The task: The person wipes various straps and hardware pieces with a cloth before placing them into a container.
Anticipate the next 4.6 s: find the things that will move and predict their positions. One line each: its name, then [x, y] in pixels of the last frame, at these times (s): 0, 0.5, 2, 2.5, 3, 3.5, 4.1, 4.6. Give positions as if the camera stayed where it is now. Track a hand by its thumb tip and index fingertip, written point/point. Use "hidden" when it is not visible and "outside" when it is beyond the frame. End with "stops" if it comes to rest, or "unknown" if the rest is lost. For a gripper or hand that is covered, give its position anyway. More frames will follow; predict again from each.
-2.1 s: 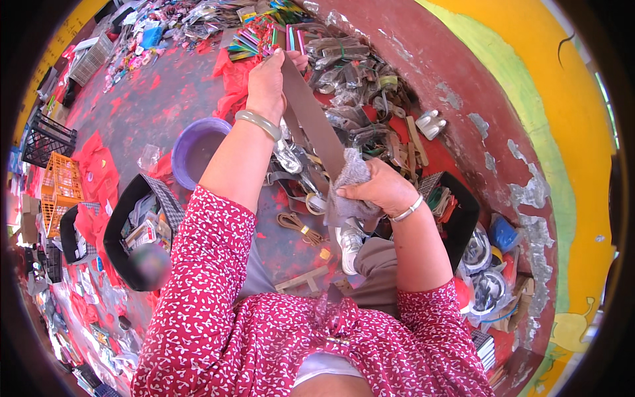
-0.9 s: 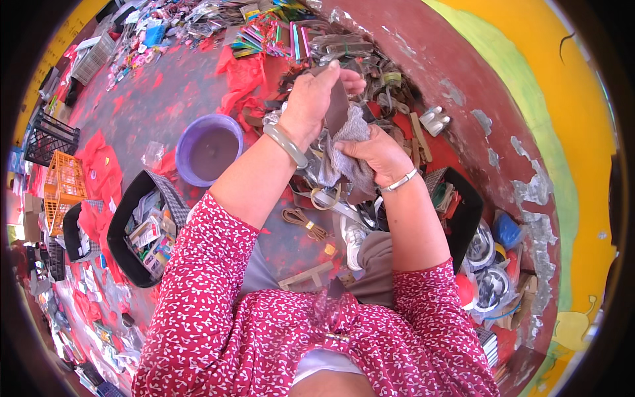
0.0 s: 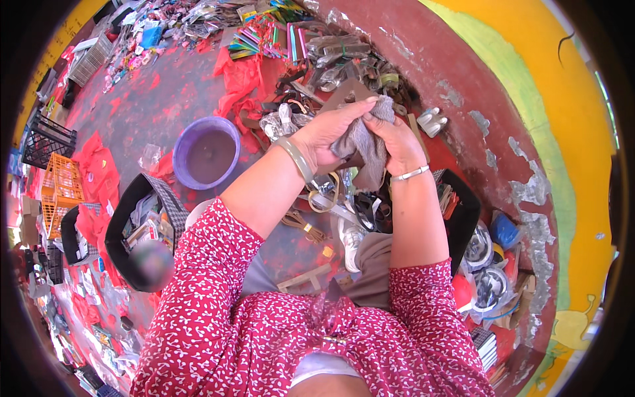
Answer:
brown belt with metal ring buckle: [344, 97] [348, 98] [305, 80] [328, 85] [341, 111] [374, 135] [333, 100] [333, 106]
grey wiping cloth: [367, 144] [355, 146] [381, 142] [390, 107] [388, 96] [392, 114] [401, 116] [363, 135]
left hand: [364, 91]/[385, 108] [341, 73]/[356, 79] [271, 56]/[299, 44] [296, 59]/[326, 51] [364, 108]/[387, 102] [362, 104]/[388, 103] [321, 74]/[324, 65] [320, 82]/[321, 76]
right hand: [366, 115]/[362, 110] [342, 133]/[340, 121] [399, 110]/[388, 112] [437, 96]/[399, 79] [379, 95]/[379, 86] [407, 91]/[397, 98] [439, 94]/[414, 82] [365, 108]/[363, 95]

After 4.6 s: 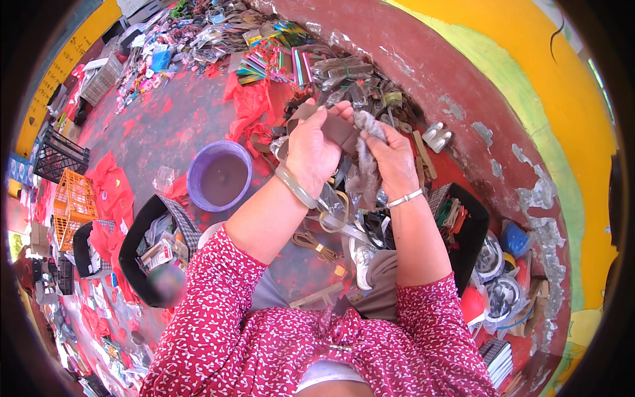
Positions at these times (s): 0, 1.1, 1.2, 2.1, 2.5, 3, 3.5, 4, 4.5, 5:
brown belt with metal ring buckle: [337, 131] [360, 162] [363, 166] [356, 145] [360, 154] [365, 179] [371, 153] [359, 143] [353, 164] [361, 141]
grey wiping cloth: [366, 157] [417, 134] [414, 130] [380, 156] [385, 148] [377, 159] [388, 142] [377, 160] [362, 154] [375, 153]
left hand: [324, 109]/[325, 103] [365, 133]/[381, 142] [376, 139]/[387, 150] [380, 158]/[377, 172] [374, 139]/[378, 152] [377, 179]/[378, 183] [380, 146]/[377, 162] [367, 132]/[368, 147] [359, 168]/[359, 162] [364, 130]/[368, 143]
right hand: [367, 131]/[364, 118] [452, 113]/[432, 105] [443, 114]/[423, 105] [378, 149]/[375, 135] [390, 136]/[388, 118] [381, 167]/[375, 150] [387, 133]/[388, 121] [384, 136]/[382, 120] [368, 161]/[373, 155] [378, 131]/[379, 132]

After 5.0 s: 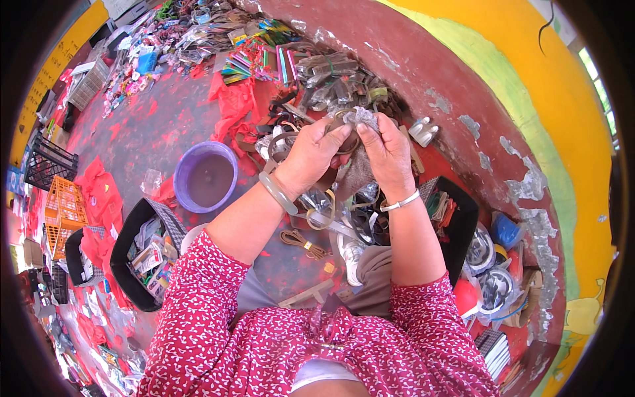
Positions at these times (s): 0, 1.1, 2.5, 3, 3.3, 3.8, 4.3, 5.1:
brown belt with metal ring buckle: [343, 137] [326, 163] [326, 159] [334, 137] [347, 132] [296, 120] [323, 139] [350, 140]
grey wiping cloth: [358, 149] [344, 130] [349, 153] [356, 175] [354, 153] [362, 164] [375, 143] [357, 172]
left hand: [346, 126]/[350, 138] [334, 127]/[336, 113] [340, 121]/[340, 125] [332, 148]/[336, 141] [348, 136]/[350, 137] [292, 79]/[309, 84] [322, 100]/[329, 99] [357, 150]/[366, 146]
right hand: [360, 126]/[361, 127] [348, 138]/[356, 109] [357, 130]/[362, 122] [357, 148]/[359, 142] [364, 129]/[368, 125] [385, 120]/[374, 118] [414, 112]/[389, 99] [381, 123]/[380, 126]

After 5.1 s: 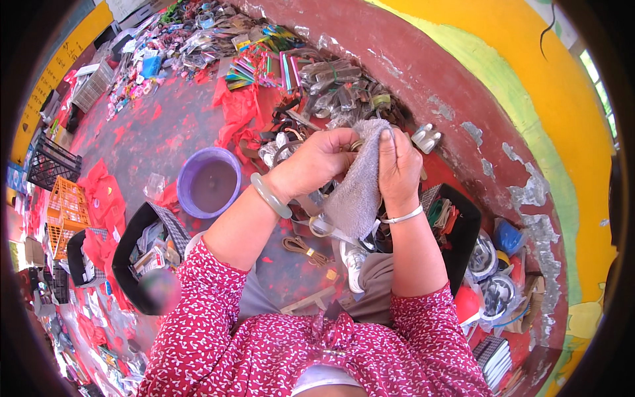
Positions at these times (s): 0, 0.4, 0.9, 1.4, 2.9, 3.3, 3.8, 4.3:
brown belt with metal ring buckle: [352, 149] [342, 160] [334, 187] [343, 191] [339, 171] [349, 178] [369, 164] [343, 177]
grey wiping cloth: [359, 181] [410, 146] [360, 157] [367, 173] [351, 131] [370, 152] [411, 156] [353, 132]
left hand: [360, 159]/[368, 155] [342, 128]/[351, 127] [350, 147]/[359, 137] [354, 162]/[359, 154] [329, 119]/[357, 114] [347, 130]/[376, 141] [374, 160]/[376, 147] [343, 129]/[364, 122]
right hand: [383, 132]/[383, 135] [436, 121]/[418, 105] [365, 138]/[372, 127] [361, 138]/[381, 146] [356, 144]/[365, 126] [382, 127]/[388, 120] [416, 117]/[402, 105] [371, 131]/[375, 109]

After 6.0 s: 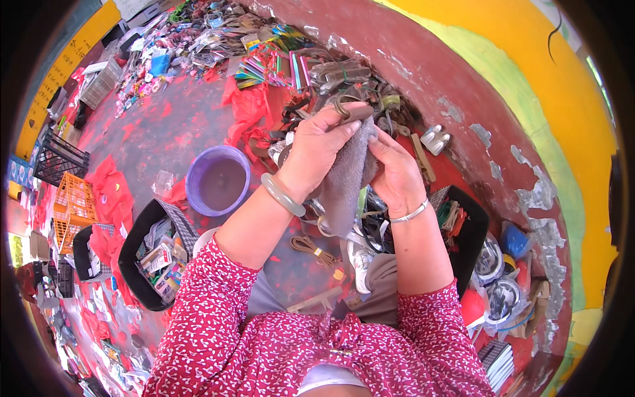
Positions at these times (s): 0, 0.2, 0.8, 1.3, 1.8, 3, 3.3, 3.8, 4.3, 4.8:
brown belt with metal ring buckle: [353, 113] [361, 119] [355, 120] [348, 110] [281, 129] [290, 124] [281, 124] [353, 143] [343, 141] [349, 151]
grey wiping cloth: [347, 177] [347, 183] [349, 186] [348, 182] [323, 215] hidden hidden hidden hidden hidden
left hand: [355, 125]/[363, 108] [360, 131]/[369, 112] [358, 126]/[366, 111] [353, 115]/[360, 103] [252, 64]/[256, 55] [267, 70]/[280, 60] [259, 84]/[262, 76] [343, 123]/[355, 107] [331, 116]/[338, 110] [356, 147]/[361, 134]
right hand: [372, 137]/[358, 118] [361, 146]/[356, 128] [351, 146]/[348, 137] [346, 157]/[340, 154] [312, 202]/[310, 196] [322, 200]/[315, 199] [355, 153]/[350, 164] [381, 125]/[369, 120] [372, 127]/[363, 126] [372, 123]/[361, 119]

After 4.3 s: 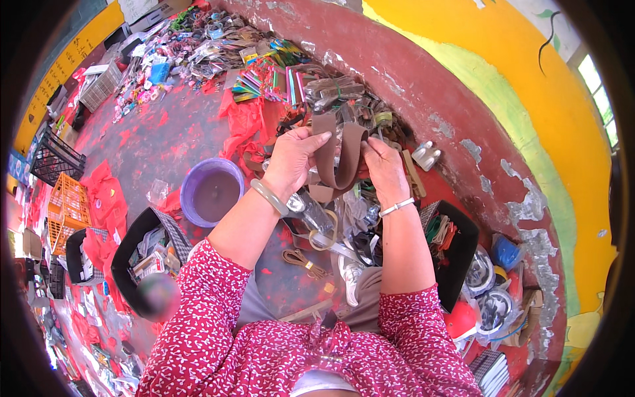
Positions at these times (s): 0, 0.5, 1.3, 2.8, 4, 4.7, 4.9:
brown belt with metal ring buckle: [335, 159] [340, 169] [335, 160] [272, 129] [349, 166] [348, 169] [348, 172]
left hand: [324, 135]/[331, 129] [347, 165]/[352, 152] [340, 145]/[344, 143] [240, 86]/[262, 79] [355, 149]/[357, 139] [360, 153]/[364, 140] [361, 155]/[364, 139]
right hand: [362, 145]/[355, 144] [363, 141]/[352, 137] [359, 145]/[349, 137] [323, 207]/[317, 201] [378, 138]/[368, 134] [375, 140]/[363, 131] [372, 142]/[358, 133]

